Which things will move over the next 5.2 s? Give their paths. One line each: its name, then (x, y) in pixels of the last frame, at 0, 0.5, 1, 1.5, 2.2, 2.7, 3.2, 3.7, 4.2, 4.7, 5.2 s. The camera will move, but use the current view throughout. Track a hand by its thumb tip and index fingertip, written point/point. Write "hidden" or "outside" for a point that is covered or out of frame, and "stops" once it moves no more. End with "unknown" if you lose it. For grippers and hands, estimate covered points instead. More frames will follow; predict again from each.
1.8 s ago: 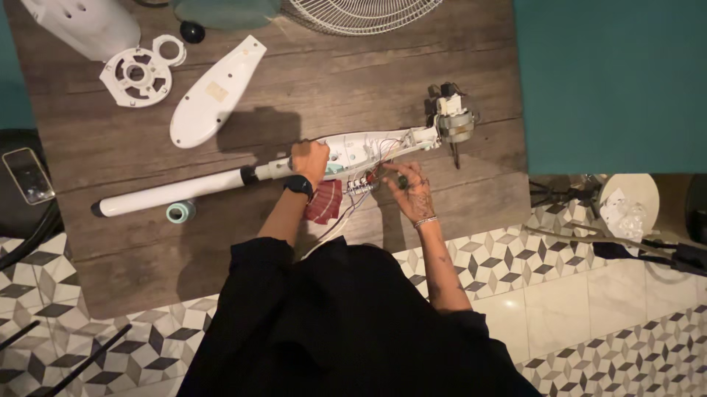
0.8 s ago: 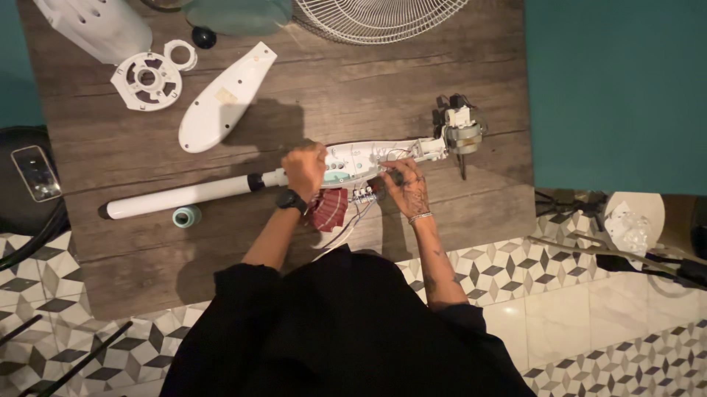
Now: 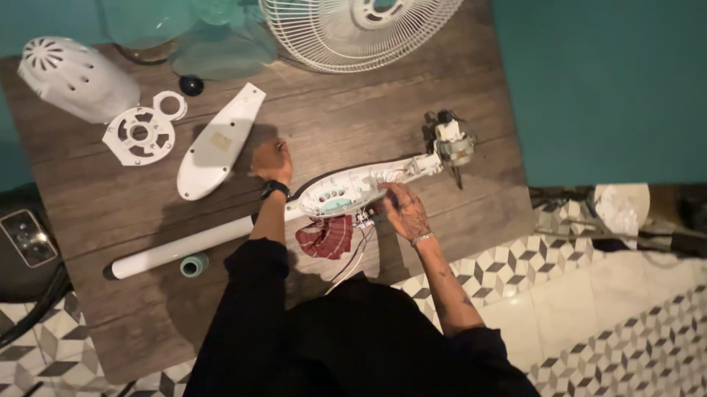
green-handled screwdriver: (393, 200) (449, 193) (505, 186) (514, 180) (494, 177) (493, 180) (487, 178) (488, 178) (486, 179) (484, 171) (496, 182)
white fan stand with control housing: (333, 194) (333, 194) (366, 198) (348, 203) (346, 202) (338, 199) (337, 197) (340, 197) (338, 198) (338, 197) (332, 199)
left hand: (283, 146)/(282, 145) (342, 199)/(332, 182) (387, 224)/(372, 197) (366, 220)/(349, 197) (440, 177)/(433, 158) (435, 174)/(430, 160) (433, 173)/(428, 158) (438, 173)/(432, 159) (433, 178)/(430, 158) (435, 178)/(430, 159) (428, 195)/(423, 163)
right hand: (386, 200)/(380, 186) (420, 205)/(418, 187) (501, 181)/(510, 170) (528, 175)/(536, 168) (509, 171)/(518, 168) (511, 176)/(520, 174) (508, 173)/(513, 173) (511, 172)/(516, 171) (508, 172)/(513, 172) (514, 161)/(508, 165) (521, 181)/(529, 173)

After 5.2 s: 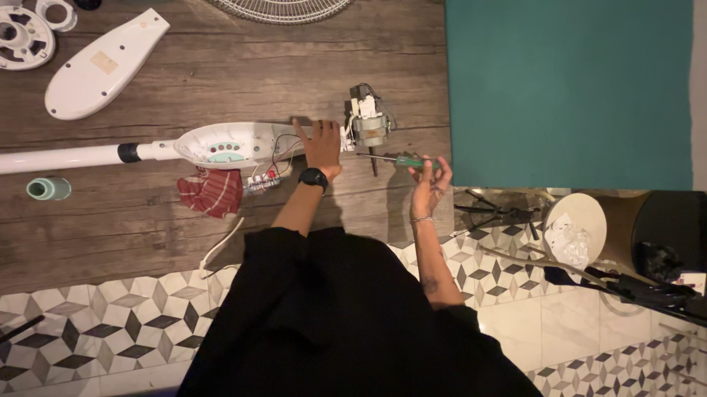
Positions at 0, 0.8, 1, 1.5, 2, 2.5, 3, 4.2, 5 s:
green-handled screwdriver: (404, 161) (427, 154) (403, 153) (391, 165) (396, 175) (413, 154) (403, 166) (401, 159) (400, 159)
right hand: (428, 163)/(440, 158) (438, 141)/(446, 130) (386, 154)/(399, 153) (378, 165)/(386, 163) (380, 166)/(389, 157) (416, 138)/(416, 132) (429, 159)/(426, 160) (427, 153)/(424, 154) (425, 154)/(422, 159)

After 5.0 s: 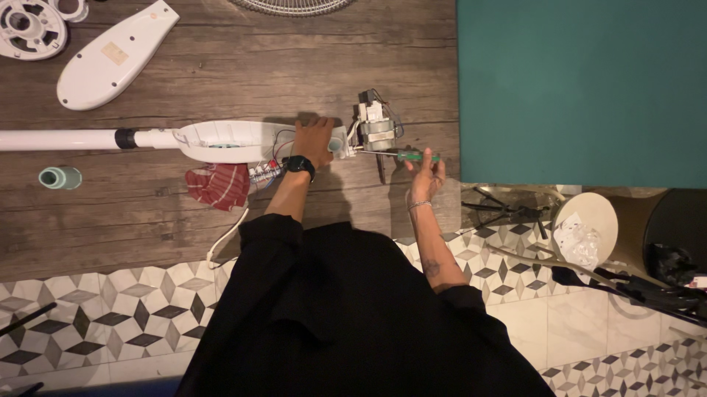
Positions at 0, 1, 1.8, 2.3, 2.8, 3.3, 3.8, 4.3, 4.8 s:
right hand: (429, 151)/(426, 156) (425, 150)/(438, 156) (424, 155)/(430, 147) (423, 151)/(426, 145) (423, 149)/(428, 145) (420, 148)/(419, 144) (420, 145)/(414, 145) (421, 149)/(423, 144) (419, 147)/(416, 141)

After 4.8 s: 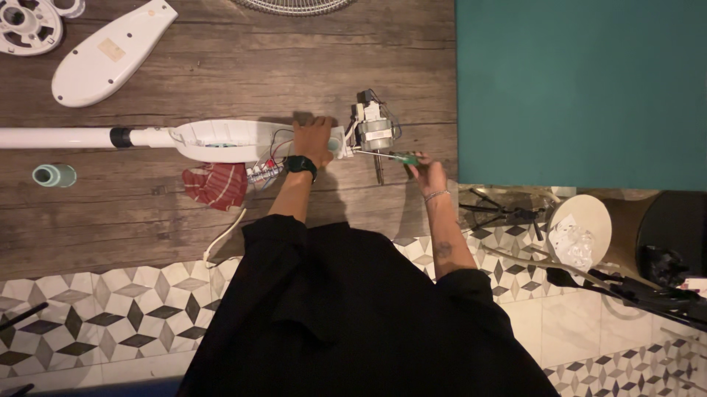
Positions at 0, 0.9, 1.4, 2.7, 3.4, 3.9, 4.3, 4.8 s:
right hand: (419, 147)/(416, 142) (422, 147)/(420, 146) (415, 147)/(417, 137) (426, 158)/(435, 152) stops

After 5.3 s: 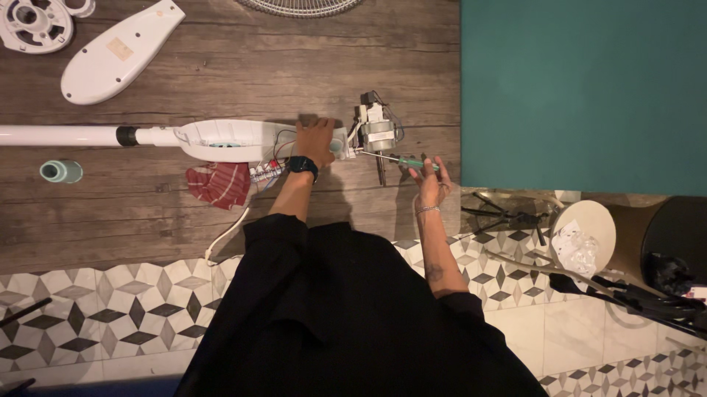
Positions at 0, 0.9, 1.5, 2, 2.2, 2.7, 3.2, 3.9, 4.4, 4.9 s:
right hand: (427, 161)/(436, 156) (431, 158)/(427, 157) (428, 156)/(434, 154) (427, 153)/(433, 147) (430, 150)/(428, 147) (425, 147)/(424, 144) (423, 148)/(422, 145) (424, 149)/(427, 145) stops

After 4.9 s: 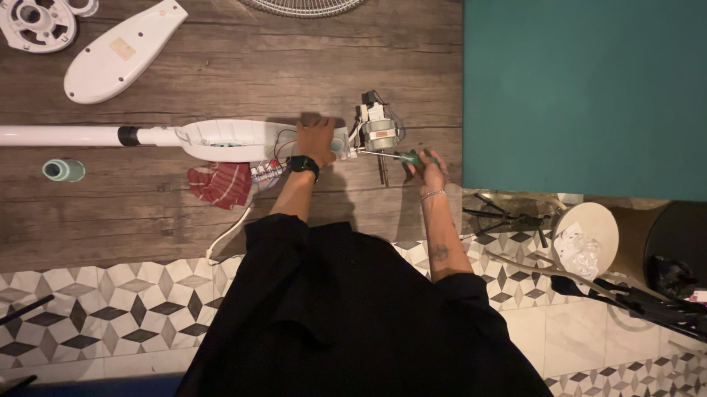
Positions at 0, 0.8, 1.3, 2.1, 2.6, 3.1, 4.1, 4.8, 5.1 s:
green-handled screwdriver: (405, 158) (400, 156) (425, 159) (386, 171) (380, 168) (374, 187) (371, 186) (395, 172) (392, 163)
left hand: (328, 156)/(331, 120) (327, 156)/(332, 122) (325, 158)/(331, 123) (328, 157)/(334, 126) (328, 156)/(332, 126) (330, 157)/(334, 125) (362, 160)/(366, 132) (353, 155)/(359, 133) (346, 152)/(351, 129)
right hand: (422, 151)/(430, 147) (417, 156)/(418, 146) (452, 133)/(456, 127) (364, 168)/(362, 154) (366, 162)/(377, 157) (367, 151)/(363, 155) (367, 150)/(368, 153) (379, 148)/(385, 154) (374, 139)/(377, 142)

